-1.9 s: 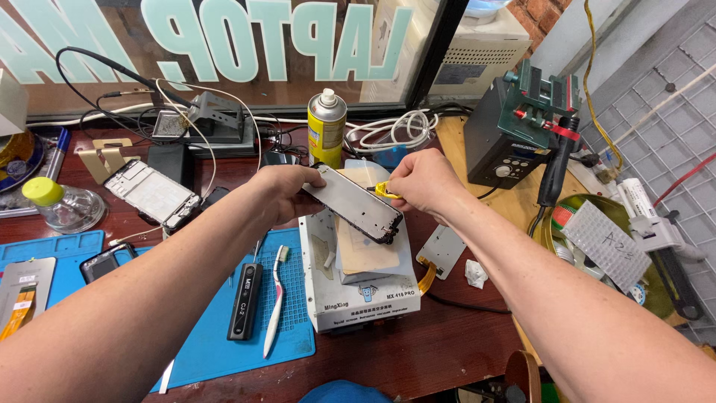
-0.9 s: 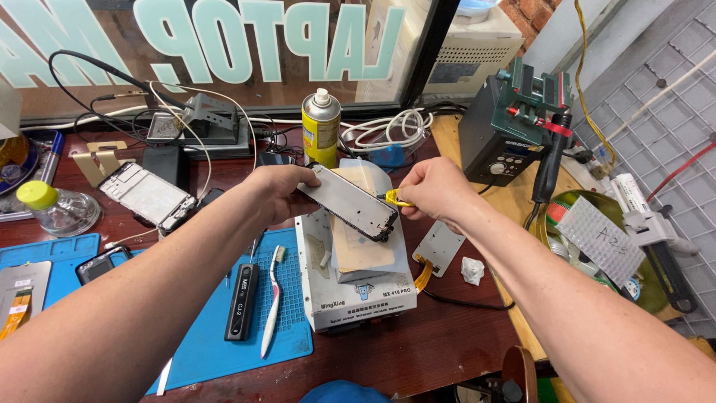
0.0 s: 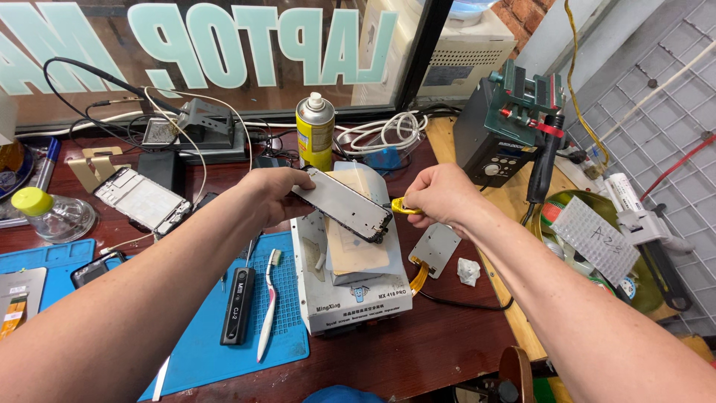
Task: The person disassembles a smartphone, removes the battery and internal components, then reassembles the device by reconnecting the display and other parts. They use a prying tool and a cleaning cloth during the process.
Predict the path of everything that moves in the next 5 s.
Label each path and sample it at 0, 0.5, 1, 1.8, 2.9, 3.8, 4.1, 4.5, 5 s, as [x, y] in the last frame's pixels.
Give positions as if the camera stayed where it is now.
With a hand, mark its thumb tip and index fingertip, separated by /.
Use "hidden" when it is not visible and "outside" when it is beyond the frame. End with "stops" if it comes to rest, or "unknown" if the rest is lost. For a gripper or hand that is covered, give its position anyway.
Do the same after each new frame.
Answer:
yellow glue tube: [405, 206] [412, 208] [415, 210] [428, 195] [406, 173] [193, 181] [168, 251] [299, 257] [276, 257]
left hand: [311, 184]/[305, 192] [311, 181]/[307, 192] [311, 181]/[307, 190] [310, 183]/[307, 189] [305, 189]/[305, 200] [195, 174]/[201, 181] [196, 256]/[192, 253] [331, 265]/[323, 263] [302, 266]/[297, 271]
right hand: [407, 200]/[409, 203] [412, 202]/[417, 203] [415, 205]/[420, 206] [424, 187]/[424, 188] [403, 164]/[402, 165] [255, 190]/[254, 191] [249, 266]/[252, 266] [320, 242]/[336, 244] [325, 197]/[328, 189]

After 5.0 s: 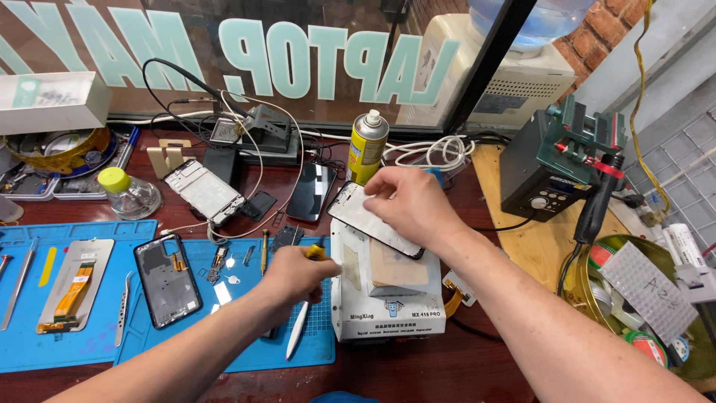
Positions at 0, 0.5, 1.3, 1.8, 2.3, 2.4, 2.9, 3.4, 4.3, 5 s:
yellow glue tube: [314, 255] [293, 222] [342, 193] [342, 193] [345, 193] [345, 192] [351, 193] [356, 193] [319, 202] [284, 220]
small white glue cap: hidden hidden [361, 128] [359, 132] [363, 132] [363, 132] [369, 135] [372, 154] [339, 193] [303, 227]
left hand: [337, 267]/[331, 271] [320, 209]/[315, 215] [349, 161]/[361, 179] [349, 161]/[359, 180] [353, 161]/[363, 180] [354, 161]/[364, 180] [360, 163]/[368, 180] [369, 161]/[380, 178] [339, 205]/[332, 197] [106, 271]/[80, 266]
right hand: [368, 204]/[371, 198] [330, 214]/[325, 202] [369, 112]/[361, 109] [367, 121]/[361, 116] [373, 119]/[365, 115] [375, 119]/[367, 115] [379, 120]/[371, 115] [378, 142]/[372, 133] [342, 177]/[354, 194] [308, 224]/[305, 233]

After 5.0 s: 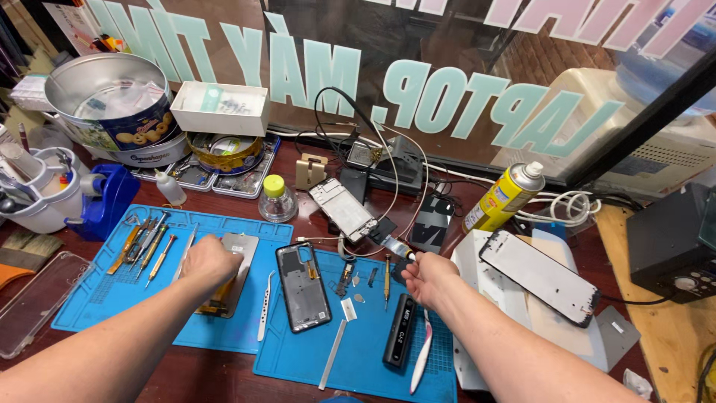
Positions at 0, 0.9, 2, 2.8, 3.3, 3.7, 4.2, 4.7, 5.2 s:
yellow glue tube: [395, 245] hidden hidden hidden hidden hidden [430, 247] hidden hidden
display panel with orange flex cable: [229, 275] [238, 253] [587, 226] [568, 208] [557, 207] [561, 220] [576, 208] [566, 203] [569, 203]
small blue adhesive backing strip: hidden hidden hidden hidden hidden hidden [519, 259] [514, 256] [502, 255]
left hand: [244, 259]/[223, 249] [238, 241]/[239, 247] [516, 222]/[530, 234] [497, 257]/[505, 238] [504, 254]/[515, 239] [511, 236]/[521, 234] [529, 234]/[538, 227] [513, 220]/[520, 211] [515, 220]/[525, 216]
right hand: [417, 255]/[413, 263] [364, 236]/[361, 237] [555, 222]/[536, 215] [542, 222]/[528, 218] [535, 215]/[520, 212] [555, 224]/[543, 220] [553, 253]/[563, 244] [530, 273]/[531, 254] [529, 270]/[523, 258]

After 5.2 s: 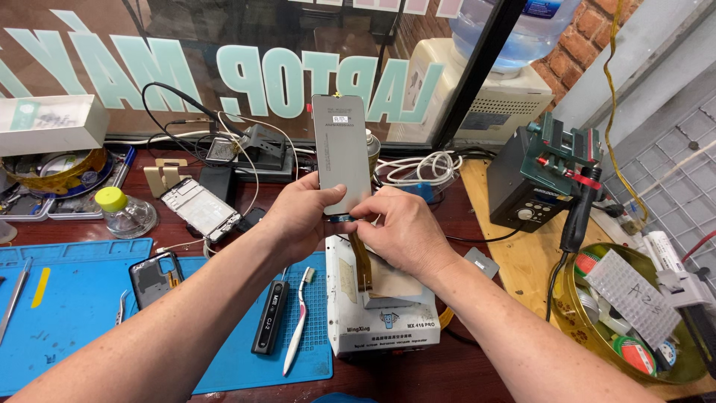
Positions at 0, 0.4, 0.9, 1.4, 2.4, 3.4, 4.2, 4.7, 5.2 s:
display panel with orange flex cable: [341, 156] [341, 159] [343, 159] [348, 154] [375, 168] [370, 169] [368, 180] [369, 173] [373, 164]
small blue adhesive backing strip: [340, 218] [339, 219] [338, 218] [340, 215] hidden hidden [358, 202] hidden hidden
left hand: [341, 183]/[354, 177] [340, 181]/[354, 178] [340, 183]/[353, 180] [345, 180]/[357, 178] [364, 225]/[381, 187] [364, 227]/[376, 186] [359, 240]/[376, 197] [365, 229]/[376, 191] [362, 185]/[378, 184]
right hand: [357, 226]/[353, 216] [359, 225]/[351, 216] [354, 220]/[354, 217] [356, 211]/[362, 216] [374, 219]/[378, 219] [366, 215]/[372, 216] [374, 196]/[377, 200] [458, 202]/[459, 201] [401, 177]/[395, 167]

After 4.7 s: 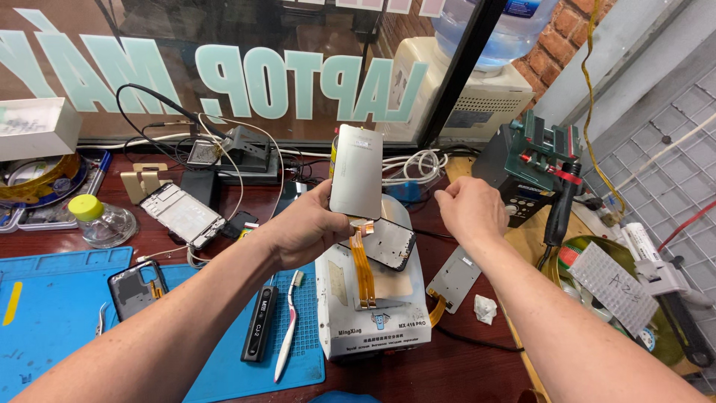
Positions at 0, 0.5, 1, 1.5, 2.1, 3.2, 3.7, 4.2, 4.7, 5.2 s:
display panel with orange flex cable: [357, 172] [361, 163] [342, 148] [354, 160] [348, 161] [344, 164] [343, 164] [345, 163] [340, 158] [337, 159]
left hand: [354, 229]/[364, 190] [350, 184]/[366, 184] [340, 177]/[355, 171] [348, 179]/[361, 176] [342, 179]/[357, 182] [338, 184]/[354, 185] [337, 187]/[353, 187] [353, 201]/[358, 188] [351, 203]/[353, 189] [348, 204]/[349, 189]
right hand: [445, 199]/[446, 198] [388, 175]/[383, 166] [389, 187]/[371, 190] [377, 201]/[372, 195] [372, 202]/[367, 198] [368, 201]/[367, 199] [366, 203]/[367, 200] [370, 200]/[369, 199] [367, 196]/[369, 201] [364, 198]/[366, 204]

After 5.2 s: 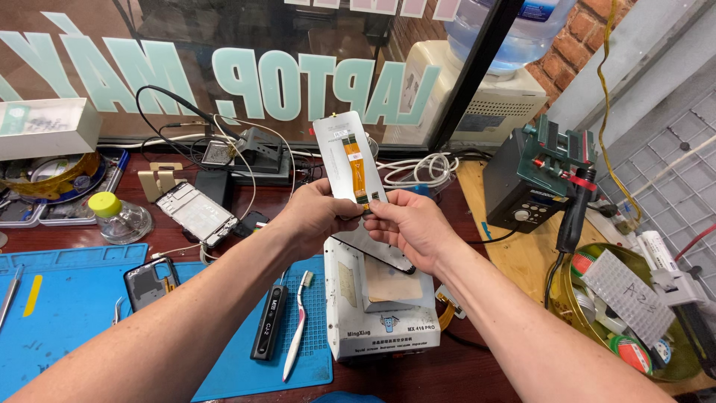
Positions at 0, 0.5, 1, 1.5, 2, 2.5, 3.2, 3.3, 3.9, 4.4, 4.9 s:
left hand: [359, 207]/[360, 192] [355, 210]/[359, 198] [347, 203]/[357, 197] [340, 194]/[352, 191] [343, 190]/[355, 186] [346, 196]/[354, 187] [338, 181]/[358, 182] [338, 179]/[359, 180] [344, 179]/[361, 179] stops
right hand: [375, 201]/[376, 208] [367, 210]/[371, 209] [374, 205]/[370, 209] [385, 196]/[370, 203] [379, 199]/[366, 200] [377, 198]/[365, 199] [370, 198]/[371, 183] [365, 200]/[364, 189] [374, 196]/[372, 180] [367, 194]/[364, 178] [368, 202]/[368, 200]

